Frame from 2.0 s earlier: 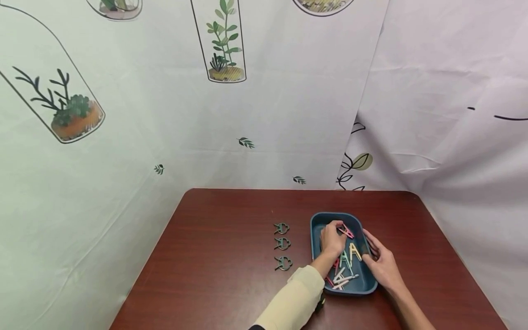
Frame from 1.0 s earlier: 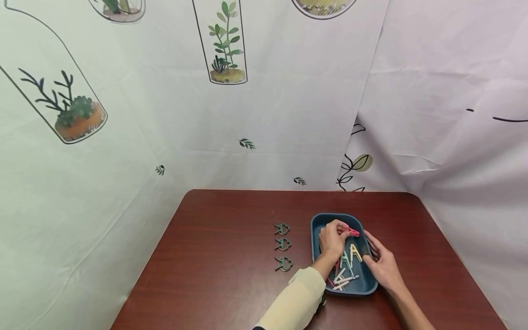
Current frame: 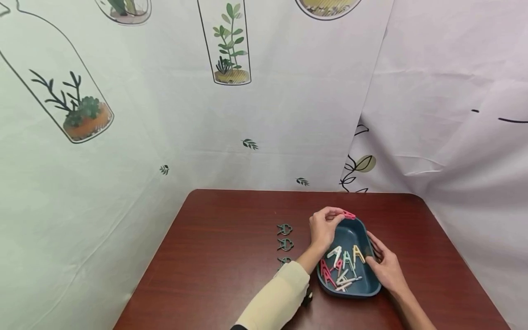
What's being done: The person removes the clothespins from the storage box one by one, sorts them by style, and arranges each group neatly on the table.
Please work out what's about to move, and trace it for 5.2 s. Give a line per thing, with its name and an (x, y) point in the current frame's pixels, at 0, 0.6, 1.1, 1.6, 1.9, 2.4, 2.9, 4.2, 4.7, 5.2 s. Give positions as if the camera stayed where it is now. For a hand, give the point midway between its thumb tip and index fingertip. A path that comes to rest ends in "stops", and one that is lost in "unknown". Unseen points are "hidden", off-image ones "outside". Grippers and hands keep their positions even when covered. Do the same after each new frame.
small pink clothespin: (348, 215) (316, 203) (281, 204) (269, 216) (269, 223) (268, 224) (267, 223) hidden (267, 224) (267, 224)
left hand: (343, 214) (309, 204) (274, 207) (261, 219) (260, 225) (259, 227) (258, 227) (271, 192) (312, 211) (337, 239)

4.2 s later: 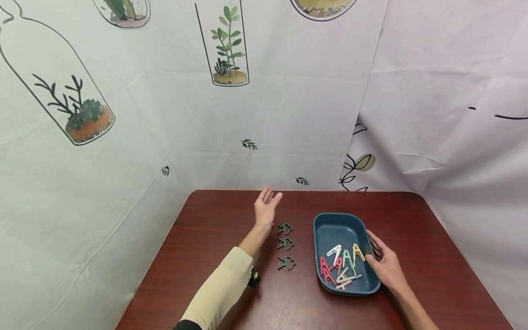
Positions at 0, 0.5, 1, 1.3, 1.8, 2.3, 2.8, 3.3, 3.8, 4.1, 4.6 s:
pink clothespin: (337, 264) (337, 264) (337, 264) (337, 264) (337, 264) (342, 261) (346, 257) (348, 256) (347, 244) (348, 242) (350, 241)
left hand: (271, 191) (312, 210) (336, 238) (341, 252) (338, 257) (342, 261) (346, 263) (351, 258) (350, 244) (350, 240) (349, 237)

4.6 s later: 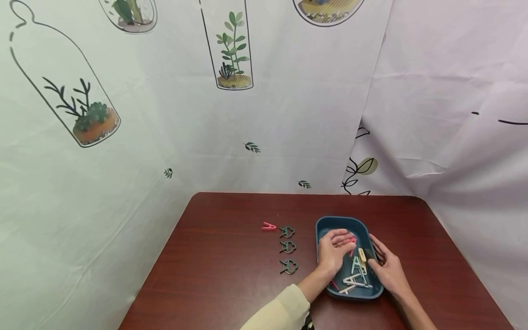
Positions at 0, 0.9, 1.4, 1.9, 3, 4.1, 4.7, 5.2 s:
pink clothespin: (352, 245) (352, 239) (335, 225) (316, 221) (271, 231) (268, 239) stops
left hand: (352, 241) (352, 236) (331, 223) (310, 219) (261, 233) (259, 237) (255, 234) (246, 213)

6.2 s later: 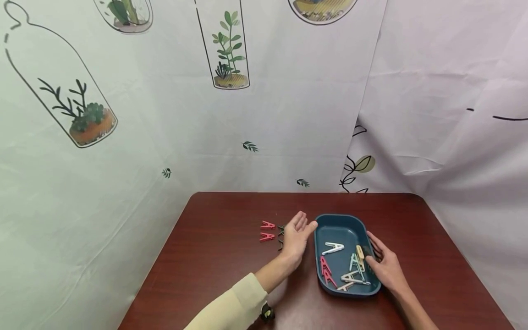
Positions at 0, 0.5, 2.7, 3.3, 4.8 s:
pink clothespin: (324, 264) (324, 264) (348, 260) (353, 258) (351, 237)
left hand: (306, 218) (328, 242) (345, 266) (347, 261) (343, 231)

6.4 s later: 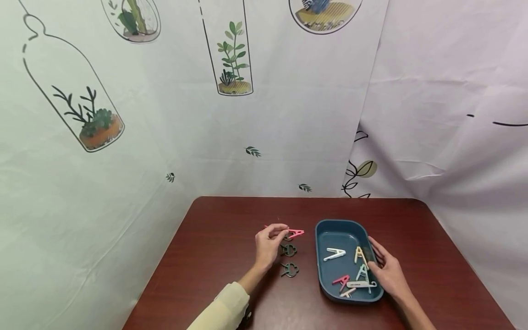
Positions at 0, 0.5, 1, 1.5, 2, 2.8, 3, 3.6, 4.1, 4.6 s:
pink clothespin: (295, 234) (280, 236) (275, 242) (272, 247) (271, 252) (271, 256) stops
left hand: (286, 231) (270, 235) (264, 241) (261, 246) (259, 252) stops

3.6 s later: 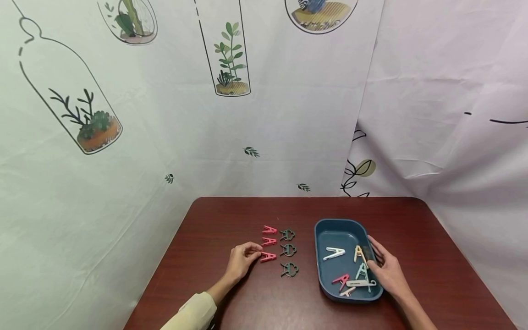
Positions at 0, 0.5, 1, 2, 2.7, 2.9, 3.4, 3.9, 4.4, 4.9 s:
left hand: (258, 255) (258, 256) (257, 256) (251, 249) (244, 227) (248, 222) (276, 219) (314, 238) (332, 256) (345, 265)

